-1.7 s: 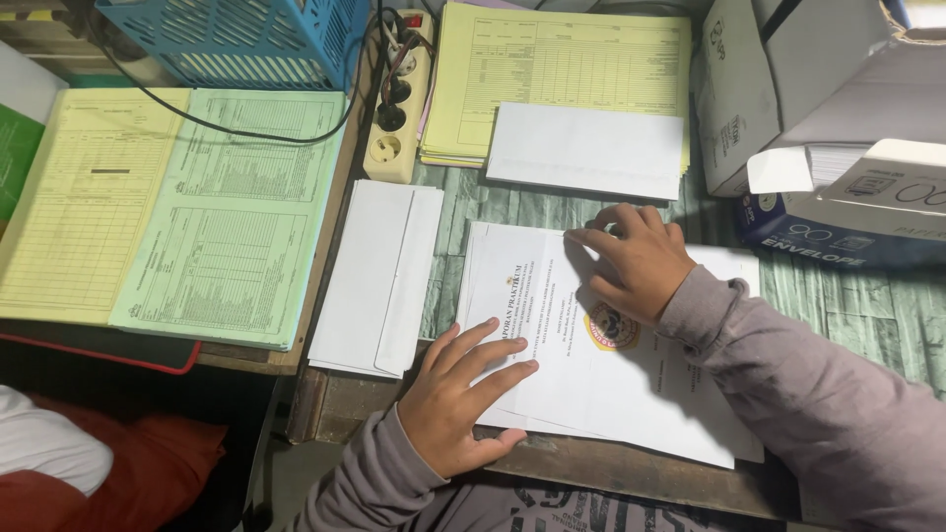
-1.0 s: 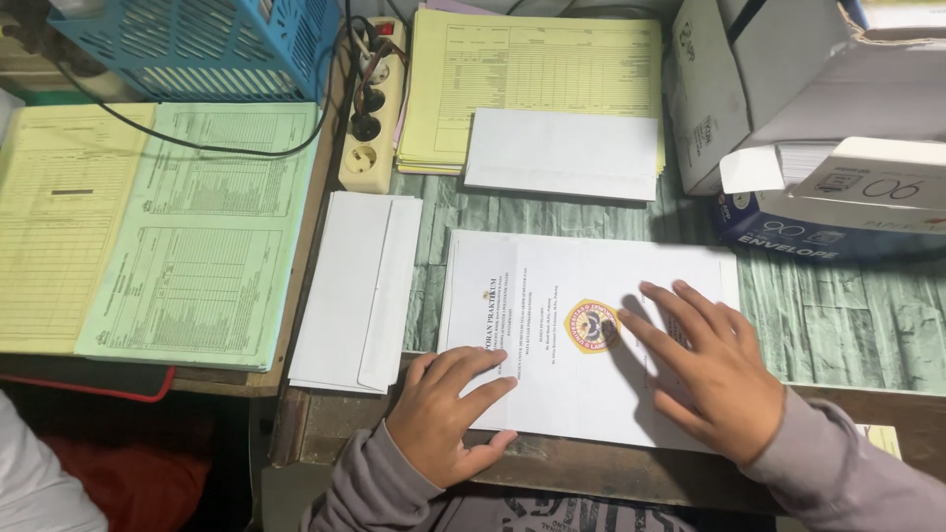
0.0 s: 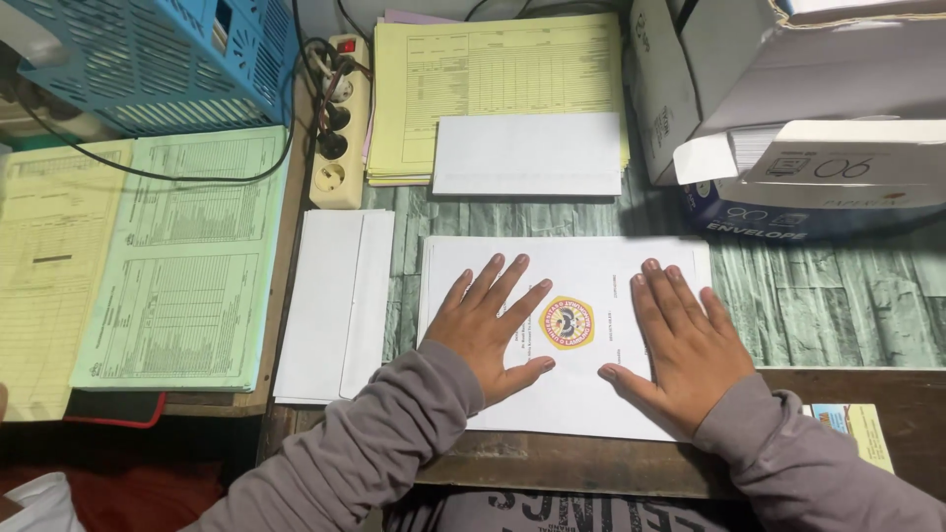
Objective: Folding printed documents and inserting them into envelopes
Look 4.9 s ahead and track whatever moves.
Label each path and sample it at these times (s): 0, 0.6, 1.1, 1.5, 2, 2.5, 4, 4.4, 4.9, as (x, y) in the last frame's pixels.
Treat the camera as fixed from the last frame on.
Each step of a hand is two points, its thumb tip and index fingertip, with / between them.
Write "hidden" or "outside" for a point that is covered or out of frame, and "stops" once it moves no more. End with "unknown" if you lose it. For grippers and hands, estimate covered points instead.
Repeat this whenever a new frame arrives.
stack of printed white sheets: (566, 337) (569, 344) (540, 380) stops
white envelope: (528, 154) (528, 154) (528, 154) (529, 162) (538, 172) (541, 240) (554, 250) (555, 243) (615, 188)
left hand: (550, 364)/(549, 284) (525, 308)/(482, 230) (519, 306)/(480, 238) (512, 298)/(477, 235) (557, 321)/(522, 291) (507, 260)/(497, 250) (526, 281)/(503, 284) (513, 271)/(499, 244) (457, 229)/(447, 222)
right hand: (608, 368)/(640, 275) (605, 292)/(607, 224) (615, 231)/(596, 194) (605, 213)/(588, 170) (604, 243)/(601, 239) (592, 273)/(595, 208) (581, 266)/(583, 254) (589, 262)/(590, 250) (652, 211)/(659, 198)

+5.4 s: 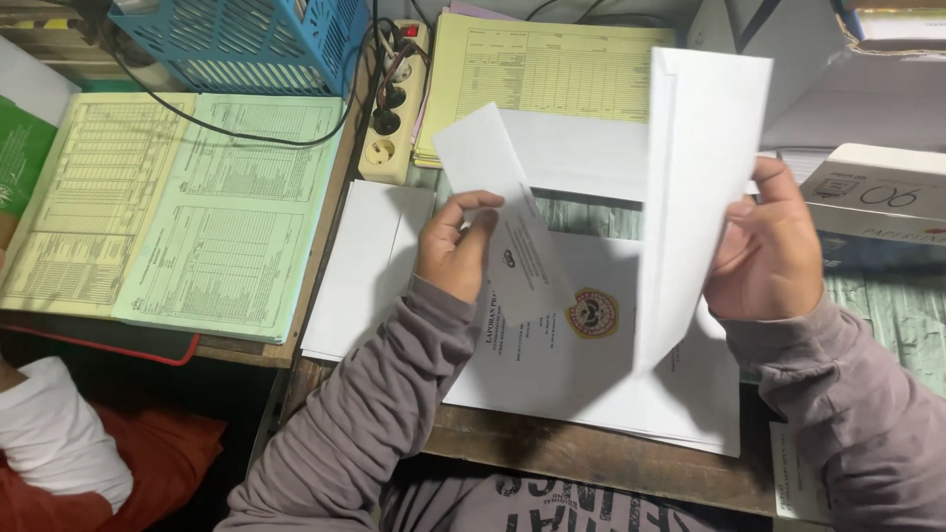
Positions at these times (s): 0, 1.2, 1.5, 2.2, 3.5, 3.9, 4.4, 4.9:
white envelope: (701, 199) (468, 162) (352, 243) (352, 250) (369, 268) stops
printed white letter: (503, 214) (599, 221) (591, 230) (587, 233) (625, 232) (636, 247) (609, 244) (597, 218)
left hand: (492, 215)/(498, 201) (404, 235)/(424, 228) (321, 290)/(347, 240) (346, 304)/(362, 297) (587, 266)/(563, 197) (593, 268)/(578, 253) (568, 250)/(563, 241) (506, 220)/(499, 223)
right hand: (730, 211)/(738, 176) (695, 225)/(626, 204) (681, 230)/(620, 210) (654, 238)/(617, 215) (641, 235)/(676, 224) (631, 234)/(656, 217) (635, 260)/(613, 236) (664, 229)/(640, 197)

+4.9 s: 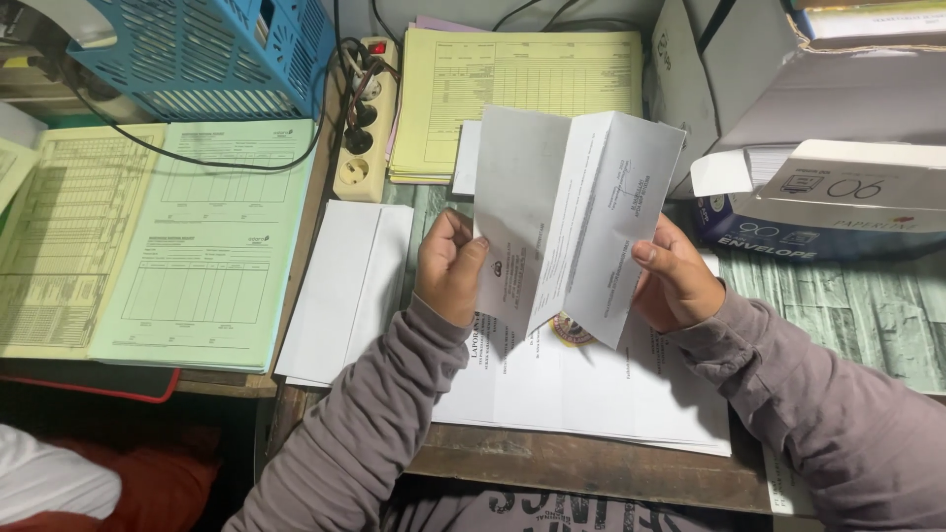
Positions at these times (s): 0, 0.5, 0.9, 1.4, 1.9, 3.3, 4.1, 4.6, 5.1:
printed white letter: (569, 229) (571, 254) (605, 197) (589, 339) (569, 343) stops
left hand: (480, 236)/(472, 240) (495, 233)/(501, 260) (404, 216)/(388, 267) (468, 317)/(438, 332) (465, 313)/(439, 273) (541, 390)/(505, 289) (539, 392)/(500, 289) (556, 374)/(512, 267) (556, 305)/(515, 244)
right hand: (634, 239)/(610, 206) (654, 221)/(627, 230) (883, 208)/(864, 206) (699, 312)/(721, 341) (685, 321)/(717, 319) (642, 376)/(672, 286) (592, 349)/(606, 269) (636, 345)/(652, 273) (638, 352)/(647, 275)

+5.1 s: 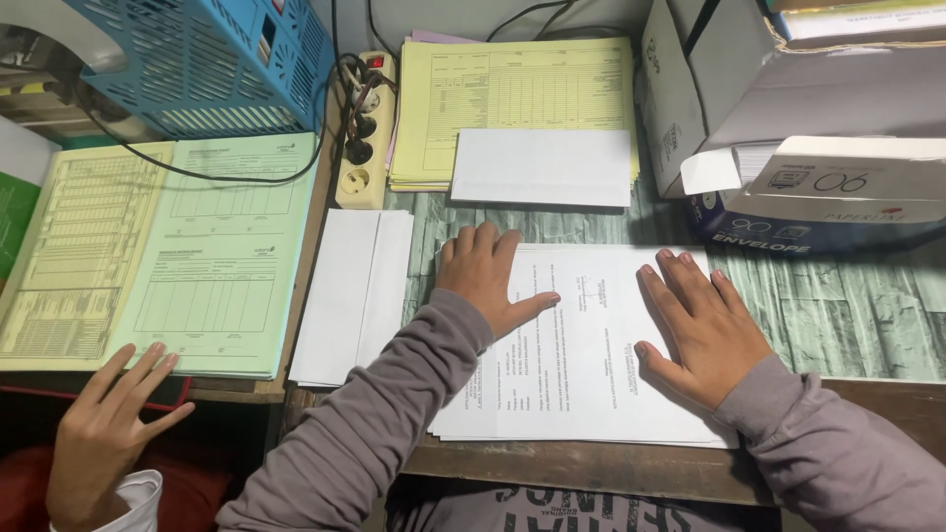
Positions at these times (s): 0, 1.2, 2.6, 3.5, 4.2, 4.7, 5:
stack of printed white sheets: (582, 343) (583, 349) (627, 273) (616, 258) (589, 338) (581, 336) (581, 336)
printed white letter: (578, 341) (583, 347) (627, 287) (616, 274) (586, 337) (576, 335) (576, 335)
left hand: (554, 304)/(513, 245) (497, 284)/(512, 270) (467, 305)/(449, 279) (474, 302)/(471, 283) (479, 325)/(455, 295) (484, 317)/(434, 277) (493, 327)/(446, 282)
right hand: (636, 348)/(643, 272) (695, 313)/(784, 216) (780, 298)/(840, 246) (753, 301)/(784, 259) (698, 326)/(715, 284) (696, 323)/(731, 269) (699, 320)/(733, 266)

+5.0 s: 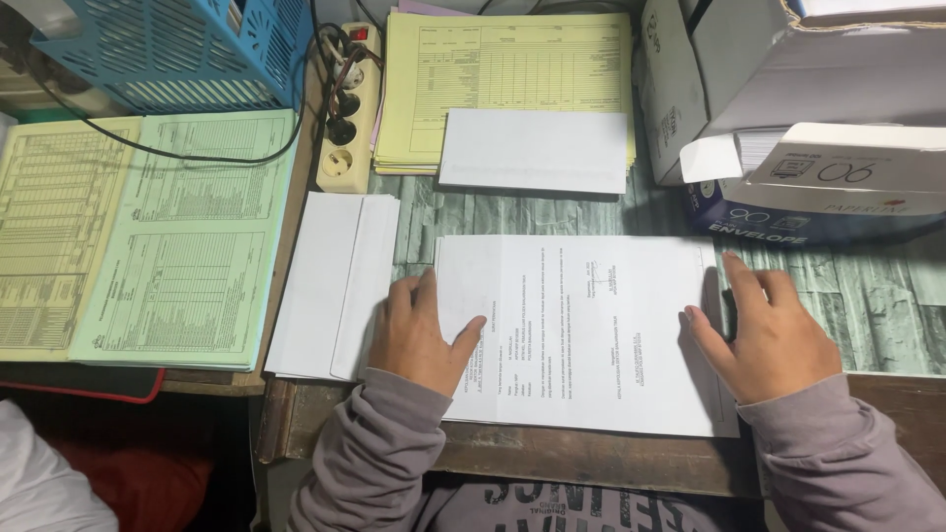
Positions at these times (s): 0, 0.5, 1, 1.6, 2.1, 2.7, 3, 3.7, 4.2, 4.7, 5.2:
white envelope: (534, 151) (534, 151) (534, 151) (534, 151) (527, 151) (486, 214) (511, 246) (543, 226) (541, 223) (608, 178) (571, 213)
folded printed form with boxes: hidden hidden hidden hidden hidden hidden hidden hidden (476, 199) (459, 208) (491, 222)
left hand: (480, 319)/(432, 273) (570, 378)/(573, 312) (566, 382)/(526, 280) (551, 379)/(528, 275) (536, 267)/(519, 236) (488, 234)/(482, 212) (476, 277)/(478, 267) (484, 256)/(495, 241) (519, 250)/(506, 249) (446, 210)/(434, 179) (494, 251)/(502, 230)
right hand: (692, 314)/(727, 258) (588, 360)/(581, 283) (595, 375)/(618, 277) (603, 214)/(590, 159) (604, 211)/(586, 171) (543, 310)/(536, 303) (576, 252)/(569, 178) (588, 249)/(579, 209) (582, 249)/(577, 215) (651, 201)/(656, 161) (611, 207)/(627, 198)

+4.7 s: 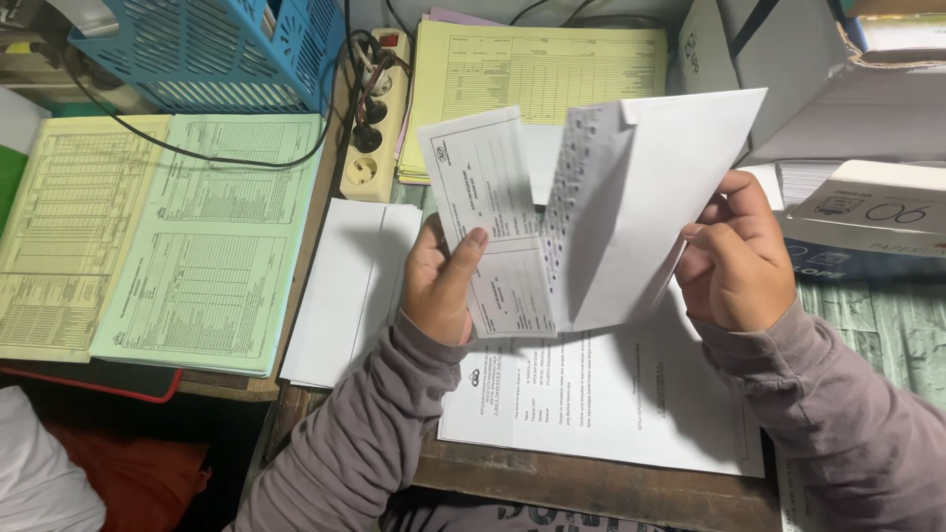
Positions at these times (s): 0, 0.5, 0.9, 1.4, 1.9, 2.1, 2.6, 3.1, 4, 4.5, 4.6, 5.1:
white envelope: (650, 210) (608, 242) (594, 264) (516, 188) (311, 262) (294, 273) (352, 294) (354, 287) (352, 308) stops
folded printed form with boxes: (489, 229) (522, 246) (518, 211) (610, 179) (597, 197) (593, 213) (590, 221) (589, 225) (588, 233) (573, 271) (565, 286) (549, 286)
left hand: (477, 231)/(465, 197) (525, 277)/(533, 253) (530, 269)/(521, 279) (436, 260)/(451, 253) (321, 306)/(298, 295) (305, 324)/(214, 299) (414, 329)/(380, 307) (403, 325)/(350, 280) (585, 322)/(521, 221) (611, 363)/(579, 250) (614, 360)/(588, 263) (596, 332)/(582, 267)
right hand: (690, 232)/(699, 191) (646, 234)/(664, 226) (624, 264)/(606, 252) (683, 235)/(637, 203) (676, 226)/(637, 197) (669, 231)/(637, 197) (664, 233)/(635, 203) (654, 239)/(639, 201) (634, 253)/(655, 224) (590, 318)/(602, 263) (574, 336)/(587, 264) (602, 317)/(588, 232)

